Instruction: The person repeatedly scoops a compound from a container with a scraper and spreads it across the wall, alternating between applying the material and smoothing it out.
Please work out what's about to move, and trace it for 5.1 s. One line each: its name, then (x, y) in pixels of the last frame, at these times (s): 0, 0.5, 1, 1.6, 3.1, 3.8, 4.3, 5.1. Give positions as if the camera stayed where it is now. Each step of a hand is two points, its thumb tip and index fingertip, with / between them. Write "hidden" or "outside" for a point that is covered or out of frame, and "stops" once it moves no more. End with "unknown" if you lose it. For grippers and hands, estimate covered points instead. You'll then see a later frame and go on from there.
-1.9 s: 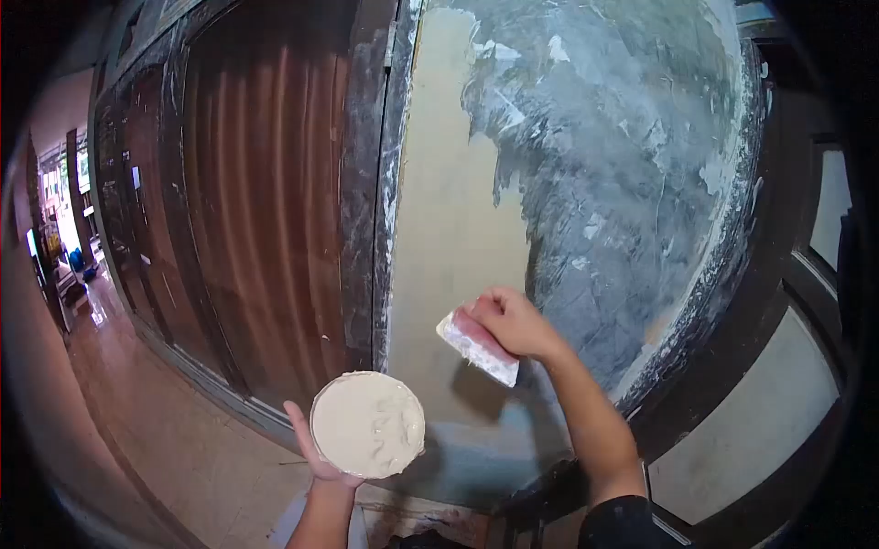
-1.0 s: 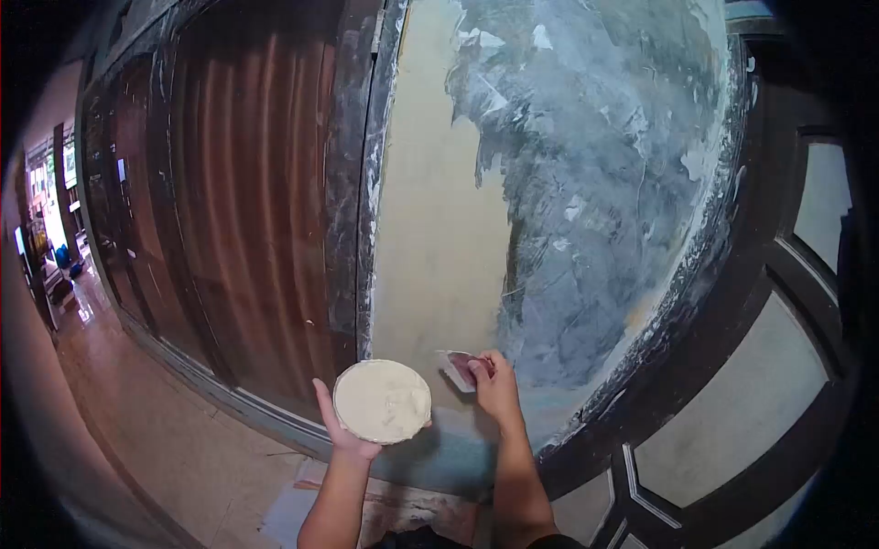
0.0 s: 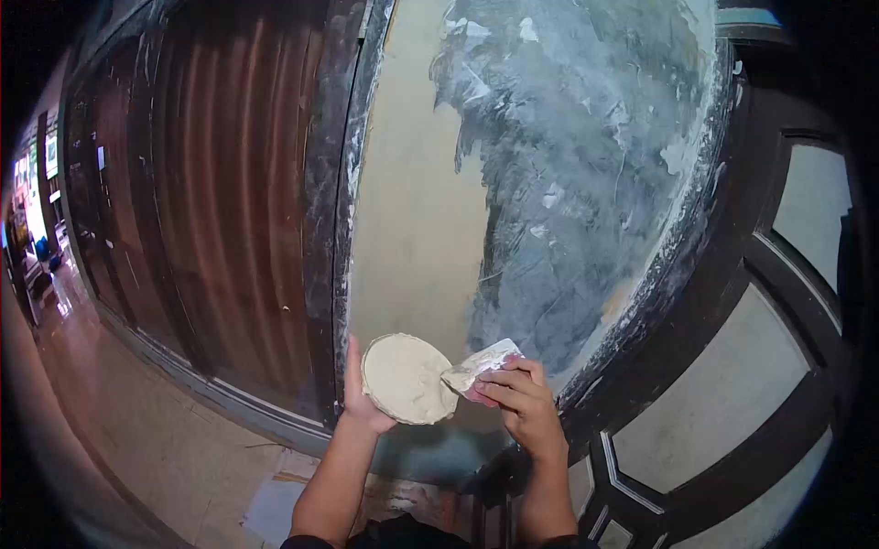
round tub of cream putty: (408, 379) (417, 380) (416, 384) (373, 401) (348, 436) (356, 408) (410, 392) (420, 395)
red putty scraper: (481, 371) (480, 371) (472, 371) (498, 354) (476, 375) (467, 378) (488, 375) (481, 388)
left hand: (347, 337)/(419, 338) (360, 336)/(428, 339) (359, 341)/(425, 344) (310, 376)/(368, 363) (277, 428)/(329, 400) (288, 391)/(348, 371) (337, 367)/(408, 351) (352, 367)/(421, 357)
right hand: (497, 395)/(481, 387) (492, 400)/(475, 387) (486, 397)/(473, 383) (515, 367)/(511, 355) (485, 381)/(481, 377) (476, 382)/(474, 378) (506, 404)/(490, 393) (505, 412)/(489, 400)

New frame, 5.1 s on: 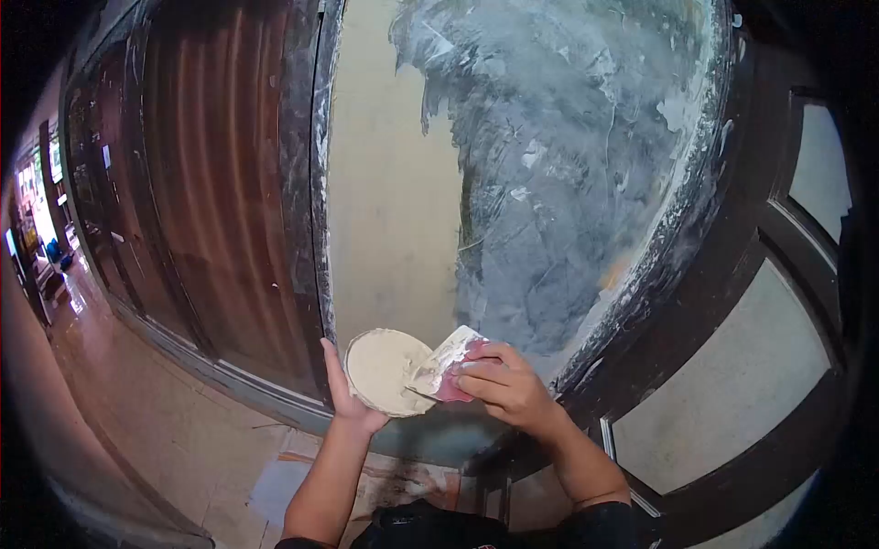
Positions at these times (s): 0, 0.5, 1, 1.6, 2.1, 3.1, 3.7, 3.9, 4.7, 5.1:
round tub of cream putty: (391, 372) (382, 384) (359, 391) (339, 391) (334, 393) (336, 392) (380, 376) (383, 375) (390, 386) (342, 406)
red putty scraper: (450, 366) (479, 336) (472, 368) (461, 384) (461, 359) (460, 390) (462, 366) (466, 368) (455, 373) (478, 378)
left hand: (320, 341)/(393, 331) (313, 358)/(383, 345) (290, 370)/(355, 353) (274, 378)/(330, 357) (267, 376)/(326, 356) (269, 374)/(329, 354) (303, 347)/(382, 335) (307, 346)/(382, 331) (318, 355)/(393, 345) (275, 389)/(334, 370)
right hand: (478, 395)/(458, 380) (502, 348)/(496, 338) (481, 373)/(477, 367) (467, 384)/(467, 381) (471, 361)/(468, 356) (467, 391)/(467, 387) (489, 393)/(469, 383) (492, 401)/(469, 388) (482, 396)/(466, 385) (492, 380)/(488, 375)

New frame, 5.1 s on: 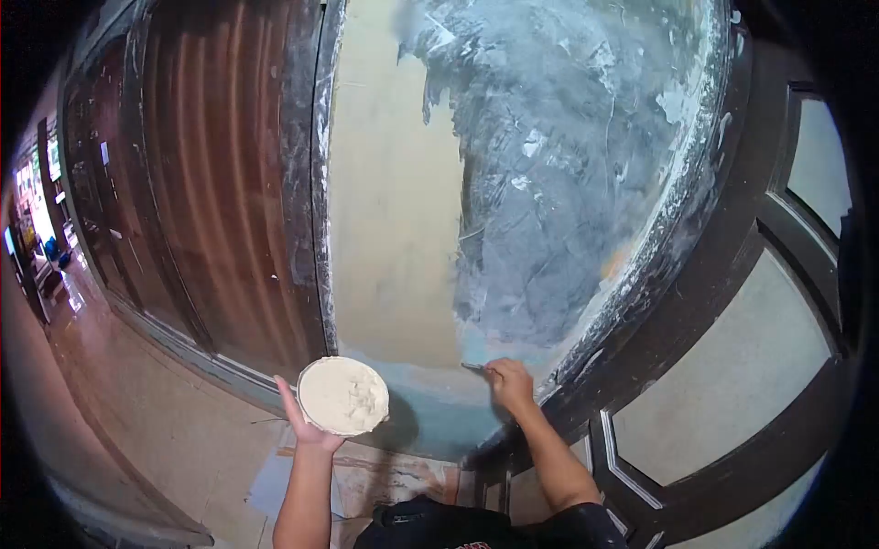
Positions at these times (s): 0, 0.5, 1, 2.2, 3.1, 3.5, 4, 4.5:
round tub of cream putty: (342, 397) (333, 399) (335, 398) (335, 390) (375, 366) (382, 368) (394, 372) (380, 388)
red putty scraper: (478, 369) (474, 363) (479, 347) (488, 324) (454, 329) (461, 328) (462, 334) (490, 314)
left hand: (274, 380)/(333, 360) (262, 384)/(325, 362) (262, 381)/(327, 359) (262, 373)/(329, 349) (288, 332)/(378, 316) (294, 332)/(382, 314) (311, 335)/(397, 325) (298, 358)/(374, 340)
right hand: (493, 371)/(489, 367) (481, 364)/(481, 361) (491, 350)/(489, 345) (504, 331)/(501, 322) (478, 368)/(464, 355) (483, 364)/(472, 351) (490, 371)/(468, 355) (516, 329)/(507, 319)

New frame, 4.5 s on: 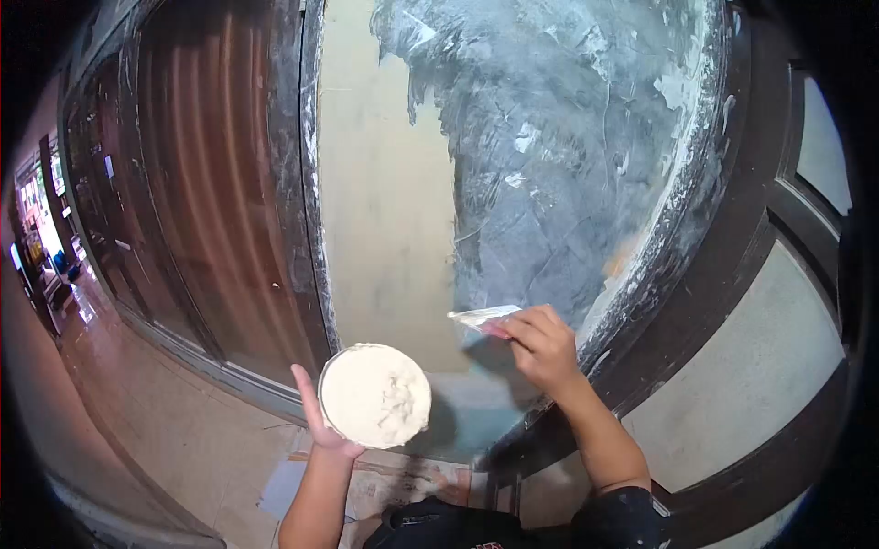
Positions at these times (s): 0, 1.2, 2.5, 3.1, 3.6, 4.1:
round tub of cream putty: (375, 397) (343, 402) (343, 401) (377, 393) (388, 391) (380, 394)
red putty scraper: (486, 320) (485, 371) (478, 334) (456, 362) (455, 366) (494, 339)
left hand: (292, 368)/(369, 348) (270, 384)/(336, 363) (267, 381)/(339, 360) (293, 357)/(378, 341) (308, 354)/(391, 342) (302, 365)/(375, 349)
right hand: (514, 334)/(503, 324) (494, 373)/(495, 368) (500, 337)/(495, 329) (474, 406)/(458, 390) (483, 401)/(458, 386) (517, 352)/(507, 341)

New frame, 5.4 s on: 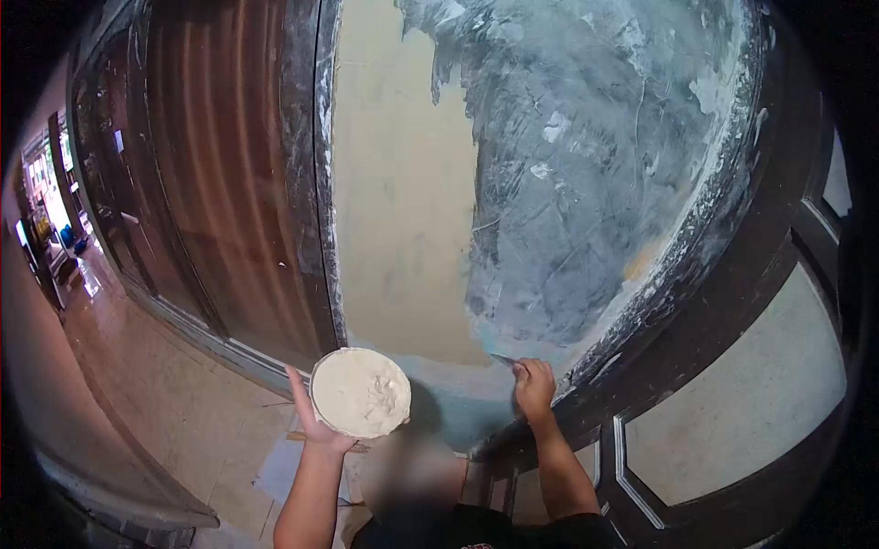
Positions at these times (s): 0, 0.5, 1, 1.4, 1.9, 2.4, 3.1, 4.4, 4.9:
round tub of cream putty: (360, 393) (354, 389) (355, 389) (376, 379) (381, 347) (384, 330) (379, 333) (276, 318) (282, 306)
red putty scraper: (507, 361) (494, 375) (504, 351) (492, 329) (482, 314) (480, 293) (476, 308) (464, 72) (485, 42)
left hand: (287, 369)/(357, 354) (277, 368)/(349, 349) (279, 363)/(357, 345) (286, 347)/(373, 329) (288, 308)/(384, 292) (290, 282)/(392, 273) (290, 287)/(388, 279) (196, 306)/(260, 267) (206, 294)/(274, 259)
right hand: (516, 367)/(517, 364) (504, 376)/(504, 372) (515, 354)/(516, 349) (533, 351)/(507, 338) (506, 365)/(476, 349) (497, 346)/(482, 322) (513, 342)/(487, 319) (451, 71)/(480, 46) (470, 29)/(503, 13)

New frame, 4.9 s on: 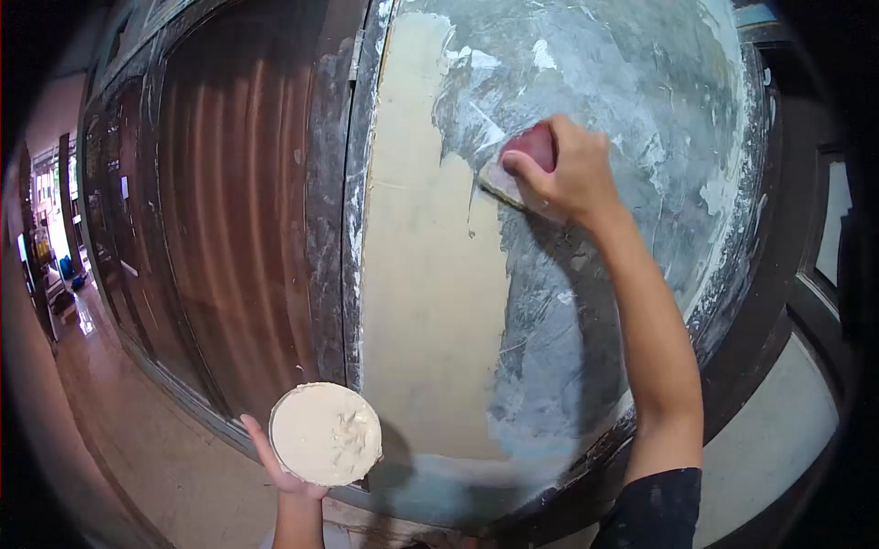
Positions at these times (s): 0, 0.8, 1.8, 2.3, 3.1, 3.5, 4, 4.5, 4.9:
round tub of cream putty: (325, 435) (312, 435) (289, 449) (288, 450) (288, 451) (303, 460) (313, 472) stops
red putty scraper: (523, 173) (494, 197) (488, 217) (453, 272) (562, 168) (547, 175) (543, 176) (544, 180) (505, 282)
left hand: (242, 417)/(315, 390) (232, 419)/(296, 390) (209, 436)/(269, 406) unknown
right hand: (511, 160)/(540, 138) (482, 193)/(511, 166) (471, 216)/(505, 187) (443, 280)/(471, 249) (547, 157)/(581, 142) (529, 167)/(568, 159) (531, 162)/(568, 153) (531, 171)/(569, 156) (495, 290)/(519, 264)

